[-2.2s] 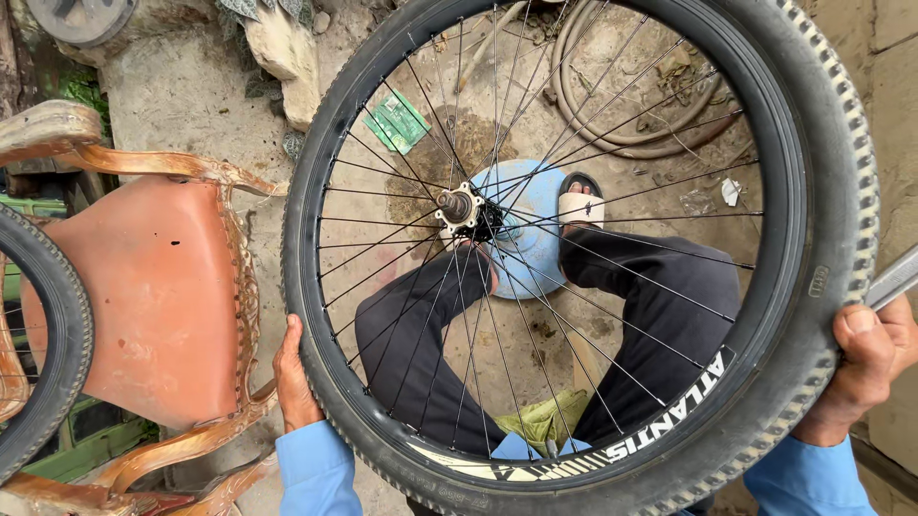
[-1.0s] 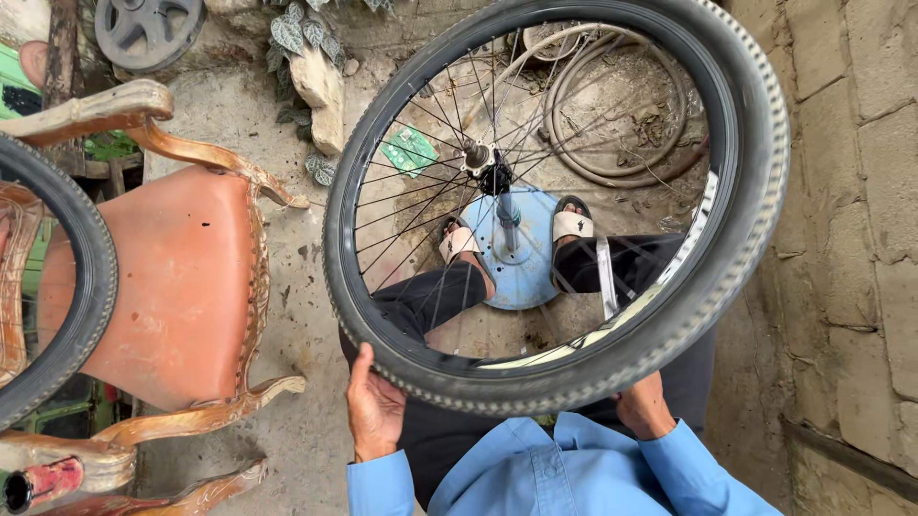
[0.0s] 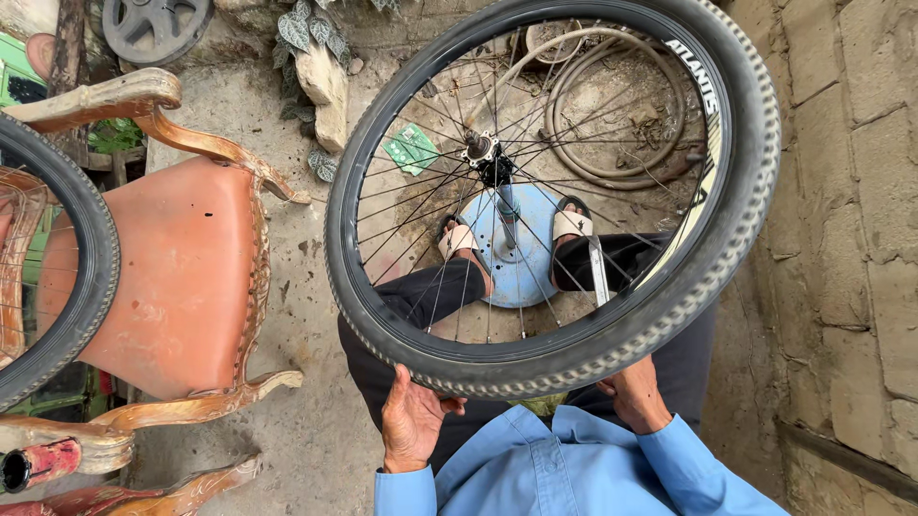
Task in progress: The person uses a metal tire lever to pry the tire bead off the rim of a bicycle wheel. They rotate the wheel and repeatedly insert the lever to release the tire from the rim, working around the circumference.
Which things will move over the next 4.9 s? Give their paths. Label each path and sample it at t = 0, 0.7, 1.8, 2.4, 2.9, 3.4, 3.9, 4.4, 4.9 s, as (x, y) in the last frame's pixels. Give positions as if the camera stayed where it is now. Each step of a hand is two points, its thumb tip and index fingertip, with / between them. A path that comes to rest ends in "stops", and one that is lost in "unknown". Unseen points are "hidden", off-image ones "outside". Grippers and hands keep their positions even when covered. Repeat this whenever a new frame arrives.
bicycle wheel with black ATLANTIS rim: (491, 159) (489, 155) (522, 158) (511, 165) (510, 171) (508, 177) (511, 189) (512, 180) (505, 181)
metal tire lever: (598, 275) (595, 272) (779, 219) (769, 210) (760, 222) (742, 224) (739, 254) (758, 261) (764, 253)
left hand: (396, 369)/(439, 357) (401, 366)/(439, 353) (411, 346)/(384, 320) (408, 352)/(388, 325) (399, 350)/(391, 328) (394, 338)/(405, 340) (411, 347)/(419, 345) (346, 304)/(338, 299) (389, 333)/(381, 321)
right hand: (605, 345)/(608, 347) (603, 337)/(606, 347) (749, 254)/(735, 254) (740, 249)/(727, 255) (733, 258)/(724, 266) (712, 257)/(707, 267) (708, 274)/(709, 292) (741, 289)/(723, 296) (746, 286)/(726, 291)

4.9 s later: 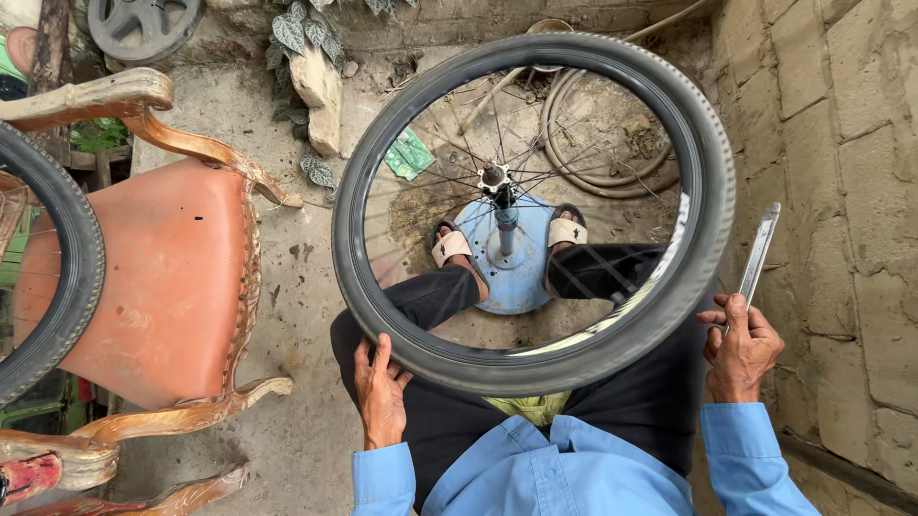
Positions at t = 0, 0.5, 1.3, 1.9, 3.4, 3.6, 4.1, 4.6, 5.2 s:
metal tire lever: (755, 262) (748, 253) (745, 255) (746, 251) (750, 241) (746, 243) (731, 263) (723, 266) (718, 269)
left hand: (383, 339)/(374, 327) (384, 339)/(390, 328) (385, 341)/(393, 328) (389, 340)/(395, 328) (402, 341)/(401, 329) (400, 342)/(400, 329) (404, 348)/(402, 334) (417, 351)/(417, 340) (419, 352)/(421, 341)
right hand: (737, 295)/(717, 300) (730, 289)/(711, 294) (728, 290)/(708, 294) (729, 288)/(710, 290) (705, 286)/(720, 276) (701, 289)/(717, 276) (696, 303)/(706, 293) (695, 304)/(702, 296) (689, 306)/(696, 300)

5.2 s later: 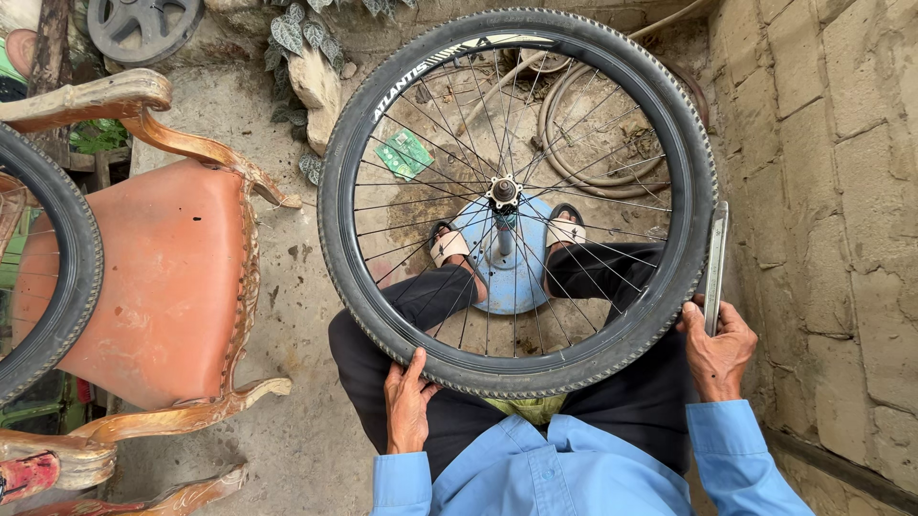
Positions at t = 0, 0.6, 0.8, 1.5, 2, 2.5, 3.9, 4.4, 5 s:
metal tire lever: (716, 268) (713, 270) (715, 270) (719, 267) (728, 264) (730, 257) (680, 232) (540, 236) (646, 240)
left hand: (418, 352)/(420, 342) (419, 353)/(416, 341) (425, 356)/(419, 344) (430, 361)/(424, 351) (414, 353)/(394, 347) (400, 347)/(389, 339) (479, 355)/(446, 327) (626, 392)/(633, 363) (401, 336)/(358, 318)
right hand: (687, 305)/(694, 299) (685, 308)/(692, 302) (688, 306)/(695, 301) (692, 304)/(698, 299) (699, 301)/(704, 297) (697, 295)/(704, 290) (659, 291)/(669, 268) (538, 294)/(542, 272) (635, 297)/(637, 273)

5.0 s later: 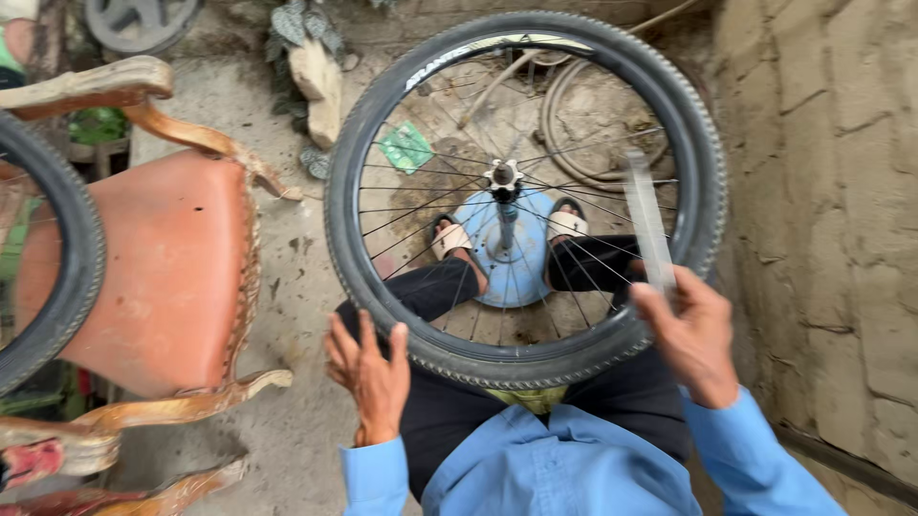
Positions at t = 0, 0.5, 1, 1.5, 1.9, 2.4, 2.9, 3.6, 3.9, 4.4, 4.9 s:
metal tire lever: (648, 232) (750, 250) (738, 257) (728, 258) (727, 257) (731, 251) (732, 256) (733, 258) (735, 256) stops
left hand: (402, 328)/(360, 310) (407, 343)/(363, 325) (401, 344)/(366, 328) (397, 338)/(374, 323) (394, 337)/(394, 326) (389, 334)/(389, 325) (399, 340)/(401, 335) (402, 344)/(399, 336) (411, 346)/(403, 339) (401, 328)/(374, 320) (406, 330)/(380, 320)
right hand: (636, 289)/(639, 266) (720, 290)/(724, 280) (708, 297)/(713, 285) (698, 297)/(704, 285) (696, 295)/(701, 284) (705, 290)/(705, 282) (701, 293)/(705, 284) (701, 296)/(706, 286) (704, 293)/(710, 284) (702, 289)/(713, 280) (705, 284)/(713, 277)

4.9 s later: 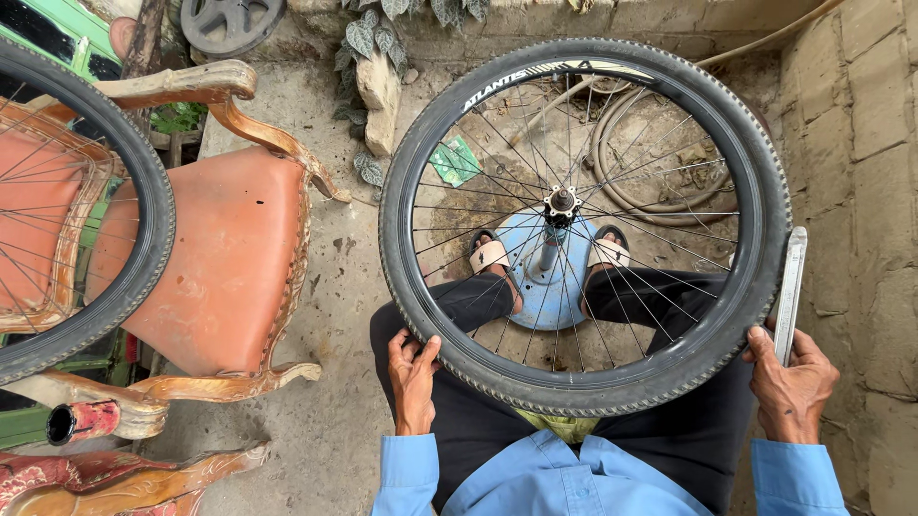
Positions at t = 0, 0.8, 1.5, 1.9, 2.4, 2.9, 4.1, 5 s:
bicycle wheel with black ATLANTIS rim: (561, 208) (552, 215) (541, 225) (540, 225) (523, 215) (525, 212) (517, 209) (512, 216)
metal tire lever: (789, 297) (842, 257) (803, 184) (788, 192) (795, 144) (779, 153) (782, 131) (565, 280)
left hand: (437, 340)/(413, 326) (397, 279)/(370, 273) (375, 214)/(377, 233) (365, 207)/(372, 228) (365, 221)/(367, 238) (357, 223)/(366, 241) (366, 236)/(377, 252) (371, 235)/(383, 252)
right hand: (753, 330)/(762, 324) (817, 299)/(801, 303) (789, 201)/(771, 215) (777, 209)/(764, 226) (776, 158)/(760, 174) (756, 165)/(746, 178) (763, 149)/(742, 158) (575, 304)/(571, 307)

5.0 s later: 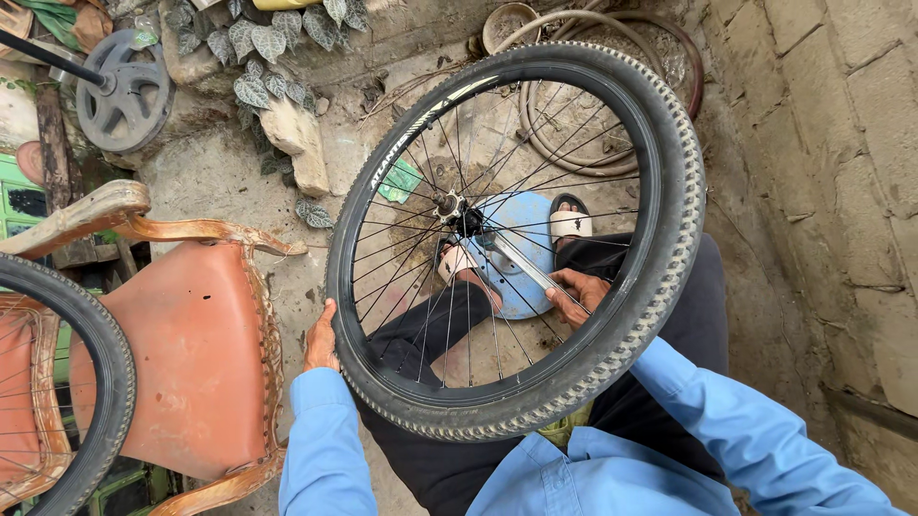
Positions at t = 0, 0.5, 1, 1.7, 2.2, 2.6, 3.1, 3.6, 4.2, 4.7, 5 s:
left hand: (330, 285)/(350, 295) (332, 284)/(352, 293) (332, 283)/(352, 292) (332, 282)/(352, 290) (313, 293)/(354, 297) (511, 341)/(517, 332) (549, 404)/(560, 381) (502, 393)/(540, 373) (506, 390)/(545, 374) stops
right hand: (547, 289)/(546, 292) (552, 302)/(536, 277) (546, 286)/(536, 268) (543, 284)/(533, 266) (551, 276)/(539, 260) (548, 283)/(539, 260) (546, 276)/(537, 259) (542, 278)/(536, 258) (536, 275)/(530, 251) (552, 285)/(542, 267) (541, 289)/(532, 264)

